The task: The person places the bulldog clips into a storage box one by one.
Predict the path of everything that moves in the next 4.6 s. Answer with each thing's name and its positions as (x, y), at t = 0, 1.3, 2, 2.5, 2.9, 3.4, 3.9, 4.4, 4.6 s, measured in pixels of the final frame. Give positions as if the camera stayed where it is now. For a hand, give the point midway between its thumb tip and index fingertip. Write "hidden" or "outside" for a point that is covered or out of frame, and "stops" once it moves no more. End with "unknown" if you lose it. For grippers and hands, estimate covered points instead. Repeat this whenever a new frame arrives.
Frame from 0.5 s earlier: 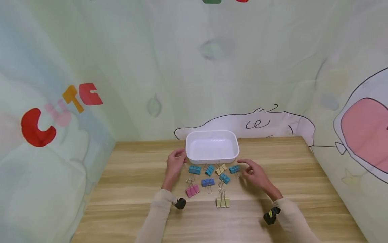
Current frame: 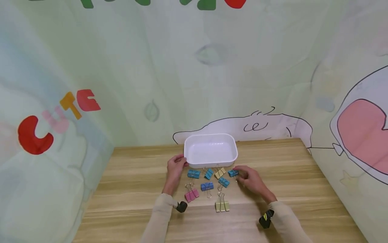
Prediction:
teal bulldog clip: (233, 173) (236, 166) (223, 148) (221, 158) stops
right hand: (227, 173) (228, 166) (216, 148) (215, 144) (218, 152) (217, 171) (215, 180) stops

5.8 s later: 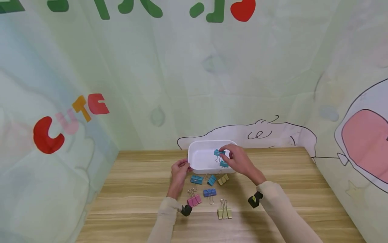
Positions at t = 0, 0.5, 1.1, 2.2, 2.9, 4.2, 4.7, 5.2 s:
teal bulldog clip: (219, 153) (219, 167) stops
large pale yellow bulldog clip: (224, 213) (224, 213) (224, 213) (224, 213) (224, 214) (223, 212) (222, 203) (219, 189)
right hand: (212, 154) (207, 148) (212, 162) (216, 198) (215, 209) (216, 209) (215, 199) (213, 185)

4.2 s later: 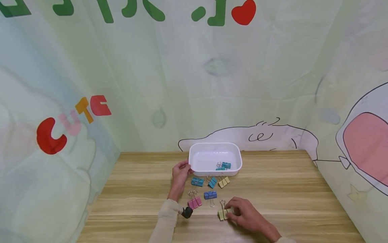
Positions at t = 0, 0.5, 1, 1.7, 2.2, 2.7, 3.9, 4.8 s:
large pale yellow bulldog clip: (224, 214) (223, 205) (219, 191) (214, 177) (212, 167) (213, 158) (208, 153) (212, 155)
right hand: (217, 211) (216, 201) (213, 187) (208, 174) (206, 164) (207, 156) (203, 149) (209, 152)

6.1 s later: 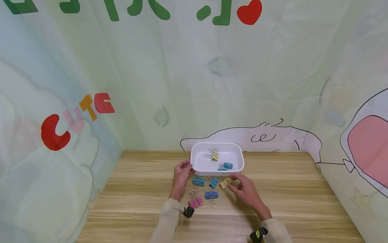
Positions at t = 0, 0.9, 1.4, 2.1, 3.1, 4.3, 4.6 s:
small yellow bulldog clip: (226, 183) (225, 183) (224, 183) (225, 184) (225, 184) (223, 170) (220, 164)
right hand: (220, 180) (216, 180) (216, 180) (216, 181) (216, 180) (213, 170) (209, 163)

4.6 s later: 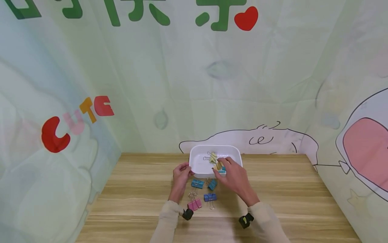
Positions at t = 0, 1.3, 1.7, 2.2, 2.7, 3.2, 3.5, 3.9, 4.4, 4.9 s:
small yellow bulldog clip: (219, 165) (213, 153) (216, 154) (220, 156) (225, 159) stops
right hand: (208, 165) (203, 152) (204, 153) (204, 163) (206, 181) (206, 194) (206, 196) (205, 198) stops

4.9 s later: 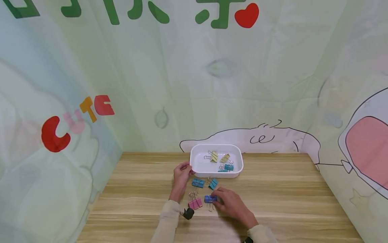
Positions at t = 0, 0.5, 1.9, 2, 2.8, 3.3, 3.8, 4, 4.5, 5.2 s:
dark blue bulldog clip: (210, 199) (210, 194) (208, 169) (209, 167) (212, 155) (213, 153) (217, 168) stops
right hand: (204, 199) (204, 195) (203, 170) (203, 168) (206, 157) (206, 155) (205, 154) (204, 154) (204, 160) (206, 177)

